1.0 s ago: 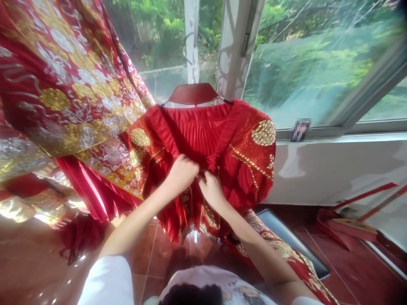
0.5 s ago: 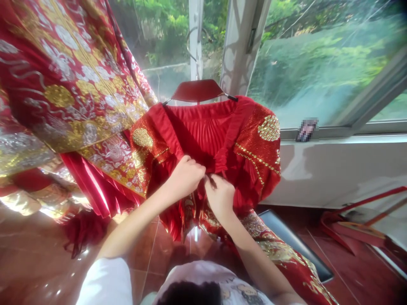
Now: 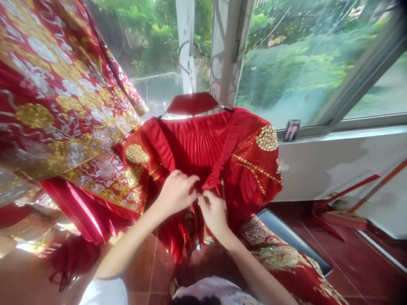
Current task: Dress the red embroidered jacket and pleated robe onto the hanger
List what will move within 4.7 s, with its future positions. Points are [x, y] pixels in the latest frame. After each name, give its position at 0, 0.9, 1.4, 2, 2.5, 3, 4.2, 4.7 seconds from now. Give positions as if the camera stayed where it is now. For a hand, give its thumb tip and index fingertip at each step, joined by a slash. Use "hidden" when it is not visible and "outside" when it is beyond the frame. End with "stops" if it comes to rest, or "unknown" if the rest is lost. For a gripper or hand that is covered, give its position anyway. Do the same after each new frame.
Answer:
red pleated robe with gold embroidery: [202, 169] [201, 168] [199, 179] [201, 195] [197, 232] [196, 205] [194, 207] [188, 197]
left hand: [194, 188]/[198, 183] [166, 151]/[151, 139] [129, 137]/[133, 139] [125, 147]/[127, 147] [158, 207]/[156, 213] [137, 147]/[137, 150] unknown
right hand: [201, 191]/[200, 200] [231, 150]/[239, 145] [245, 137]/[259, 149] [266, 131]/[263, 132] [242, 195]/[234, 195] [264, 123]/[243, 141] [269, 132]/[280, 145] [267, 133]/[278, 141]

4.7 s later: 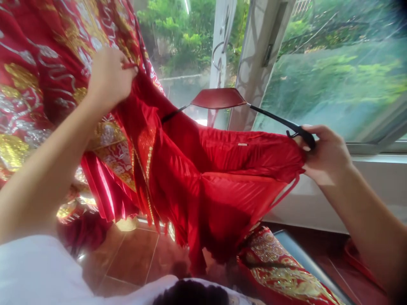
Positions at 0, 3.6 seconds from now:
red pleated robe with gold embroidery: [203, 186] [227, 177]
left hand: [143, 71]/[137, 82] [257, 84]/[256, 95]
right hand: [299, 131]/[312, 140] [290, 85]/[277, 72]

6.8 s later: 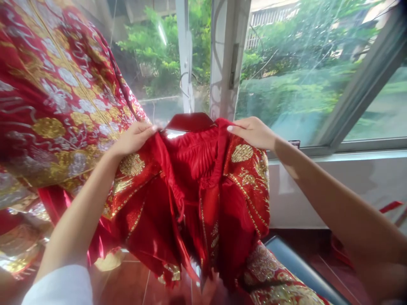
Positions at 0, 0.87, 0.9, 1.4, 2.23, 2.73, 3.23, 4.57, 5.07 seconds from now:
red pleated robe with gold embroidery: [194, 193] [197, 194] [198, 195] [197, 199] [193, 196] [198, 193] [222, 189] [196, 198] [198, 199]
red-brown hanger with black arms: [190, 122] [190, 122] [190, 122] [190, 122] [190, 122] [203, 119] [198, 122] hidden [184, 120]
left hand: [161, 129]/[163, 136] [150, 142]/[145, 151] [150, 142]/[145, 151] [155, 139]/[155, 147] [158, 127]/[156, 142] [216, 126]/[215, 118] [228, 123]/[210, 127] unknown

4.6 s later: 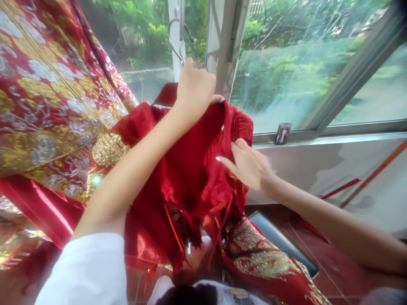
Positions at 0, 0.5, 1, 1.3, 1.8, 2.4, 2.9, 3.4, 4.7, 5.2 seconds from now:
red pleated robe with gold embroidery: [188, 182] [190, 183] [187, 183] [187, 184] [188, 184] [198, 178] [196, 176] [193, 169] [200, 165] [201, 163]
red-brown hanger with black arms: hidden [173, 95] [191, 93] [185, 95] stops
right hand: [227, 156]/[229, 156] [253, 127]/[257, 136] [244, 117]/[250, 128] [251, 144]/[253, 149] [245, 115]/[236, 107] [230, 98]/[238, 111] [255, 110]/[263, 125] [220, 202]/[221, 207] [189, 221]/[194, 232] [187, 194]/[184, 202]

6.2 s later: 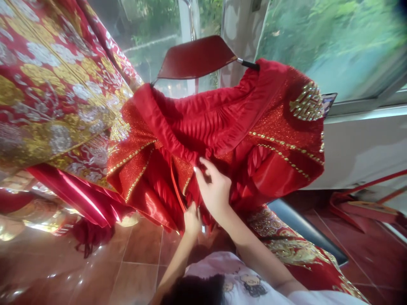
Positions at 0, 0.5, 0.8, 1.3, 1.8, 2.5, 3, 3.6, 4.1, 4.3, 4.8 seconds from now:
red pleated robe with gold embroidery: [213, 144] [210, 148] [205, 152] [204, 155] [212, 152] [211, 150] [213, 152] [211, 151] [211, 150] [209, 151] [207, 161]
left hand: [196, 208]/[200, 207] [190, 202]/[194, 201] [184, 196]/[186, 185] [177, 182]/[184, 187] [184, 191]/[193, 197] [183, 195]/[188, 192] [192, 183]/[188, 173] [179, 204]/[181, 201] [165, 202]/[169, 206] [180, 196]/[184, 188] [132, 157]/[130, 163]
right hand: [198, 167]/[198, 160] [203, 196]/[199, 201] [191, 203]/[188, 209] [207, 174]/[213, 180] [202, 199]/[207, 211] [189, 199]/[191, 206] [195, 201]/[197, 209] [192, 200]/[192, 207] [195, 199]/[196, 207] [194, 200]/[194, 206] [263, 149]/[254, 147]

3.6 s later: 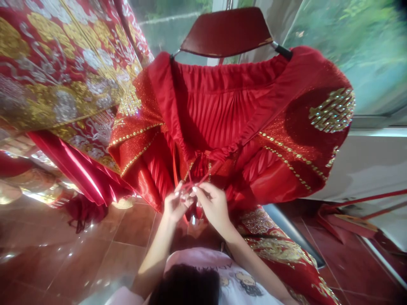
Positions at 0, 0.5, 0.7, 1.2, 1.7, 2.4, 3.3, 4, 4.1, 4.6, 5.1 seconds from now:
red pleated robe with gold embroidery: [219, 142] [219, 141] [218, 141] [218, 151] [214, 152] [215, 152] [220, 160] [217, 156] stops
left hand: [179, 191]/[181, 188] [165, 187]/[168, 192] [183, 182]/[186, 175] [141, 133]/[137, 140] [197, 136]/[199, 131] [205, 128]/[201, 122] [208, 92]/[204, 98] [212, 115]/[211, 121] [205, 115]/[203, 123] [207, 102]/[201, 109] [203, 104]/[196, 112]
right hand: [194, 188]/[193, 195] [198, 187]/[197, 195] [197, 187]/[195, 193] [282, 142]/[269, 141] [233, 134]/[223, 128] [232, 110]/[227, 122] [238, 107]/[247, 93] [225, 109]/[206, 89] [232, 109]/[215, 84] [247, 100]/[238, 105] [257, 91]/[257, 89]

